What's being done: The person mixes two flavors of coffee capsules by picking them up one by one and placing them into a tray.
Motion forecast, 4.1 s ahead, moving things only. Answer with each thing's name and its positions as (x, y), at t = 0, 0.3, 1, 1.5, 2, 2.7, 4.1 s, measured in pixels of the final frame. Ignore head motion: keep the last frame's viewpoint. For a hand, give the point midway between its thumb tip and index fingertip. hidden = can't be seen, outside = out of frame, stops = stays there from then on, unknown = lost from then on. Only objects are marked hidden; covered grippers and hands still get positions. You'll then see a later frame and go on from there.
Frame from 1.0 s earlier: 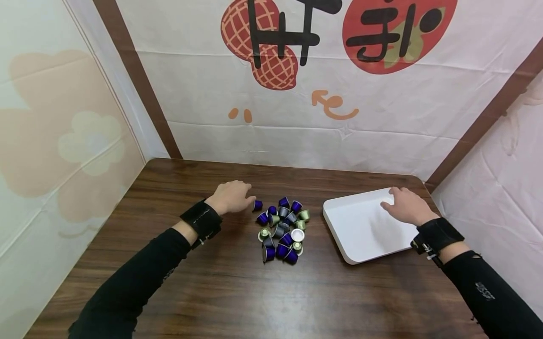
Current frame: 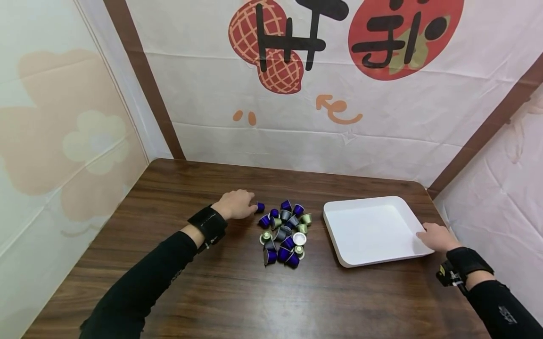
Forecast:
white plastic tray: (376, 231) (375, 231) (373, 239) (369, 247) stops
blue coffee capsule: (260, 207) (260, 207) (262, 207) (261, 210) (254, 213) (289, 213) (353, 253)
left hand: (245, 201) (247, 200) (253, 205) (251, 210) (245, 212) (281, 217) (339, 253)
right hand: (410, 229) (409, 233) (411, 253) (408, 259) stops

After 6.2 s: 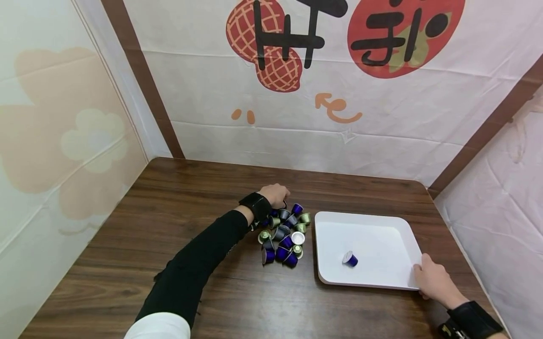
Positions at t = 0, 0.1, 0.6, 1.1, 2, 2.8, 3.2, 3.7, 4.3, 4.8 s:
blue coffee capsule: (283, 203) (282, 202) (278, 190) (286, 196) (320, 225) (336, 247) (332, 251) (327, 255) stops
left hand: (274, 203) (272, 202) (269, 194) (278, 201) (310, 228) (324, 247) (324, 253) (294, 224) (263, 216) (261, 218)

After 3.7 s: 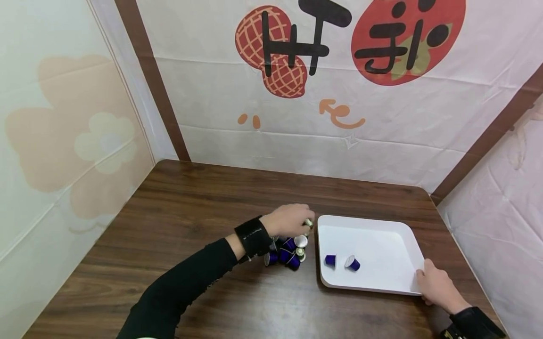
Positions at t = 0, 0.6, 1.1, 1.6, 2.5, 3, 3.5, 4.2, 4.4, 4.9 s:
blue coffee capsule: (268, 223) (268, 223) (270, 219) (268, 217) (266, 218) (280, 212) (312, 219) (336, 236) (334, 243) (327, 247)
left hand: (298, 226) (267, 218) (265, 220) (260, 221) (257, 221) (270, 214) (300, 223) (324, 240) (326, 241) (306, 225)

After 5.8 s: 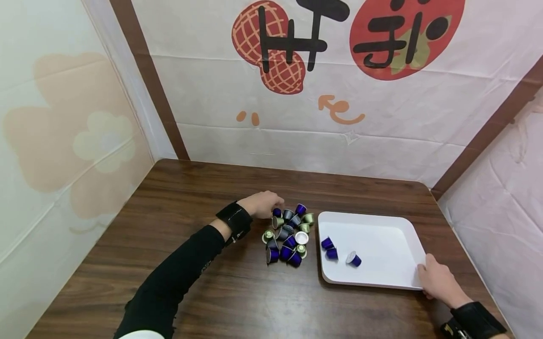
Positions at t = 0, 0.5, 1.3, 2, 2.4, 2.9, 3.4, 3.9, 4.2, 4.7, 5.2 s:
blue coffee capsule: (277, 213) (277, 213) (275, 206) (306, 214) (323, 219) (334, 223) (341, 230) stops
left hand: (266, 211) (268, 216) (269, 208) (297, 217) (313, 222) (322, 225) (329, 232) (333, 227) (306, 218) (269, 229) (261, 239)

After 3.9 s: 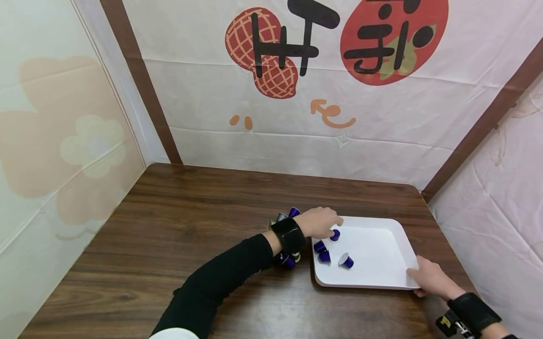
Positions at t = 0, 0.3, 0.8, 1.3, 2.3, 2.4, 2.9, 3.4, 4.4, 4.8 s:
light green coffee capsule: (262, 239) (262, 239) (262, 239) (262, 237) (264, 221) (268, 219) (295, 215) (316, 221) (323, 236) (323, 236)
left hand: (326, 229) (300, 220) (263, 232) (255, 242) (258, 224) (262, 222) (289, 220) (308, 226) (309, 221) (281, 228)

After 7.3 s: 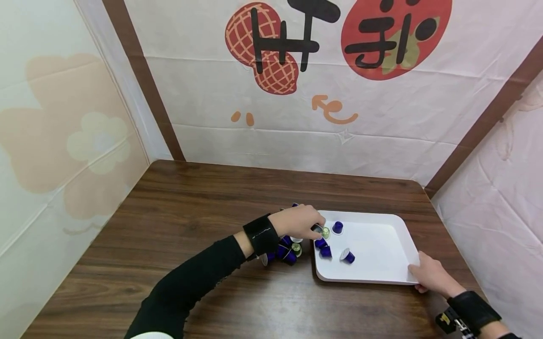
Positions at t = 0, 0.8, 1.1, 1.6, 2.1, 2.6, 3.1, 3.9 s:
dark grey coffee capsule: (317, 229) (340, 240) (337, 248) stops
blue coffee capsule: (267, 258) (267, 258) (267, 258) (267, 258) (267, 255) (266, 251) (263, 248) (300, 226)
left hand: (308, 235) (330, 244) (324, 237) (287, 231) (262, 248) (257, 251) (254, 249) (292, 231)

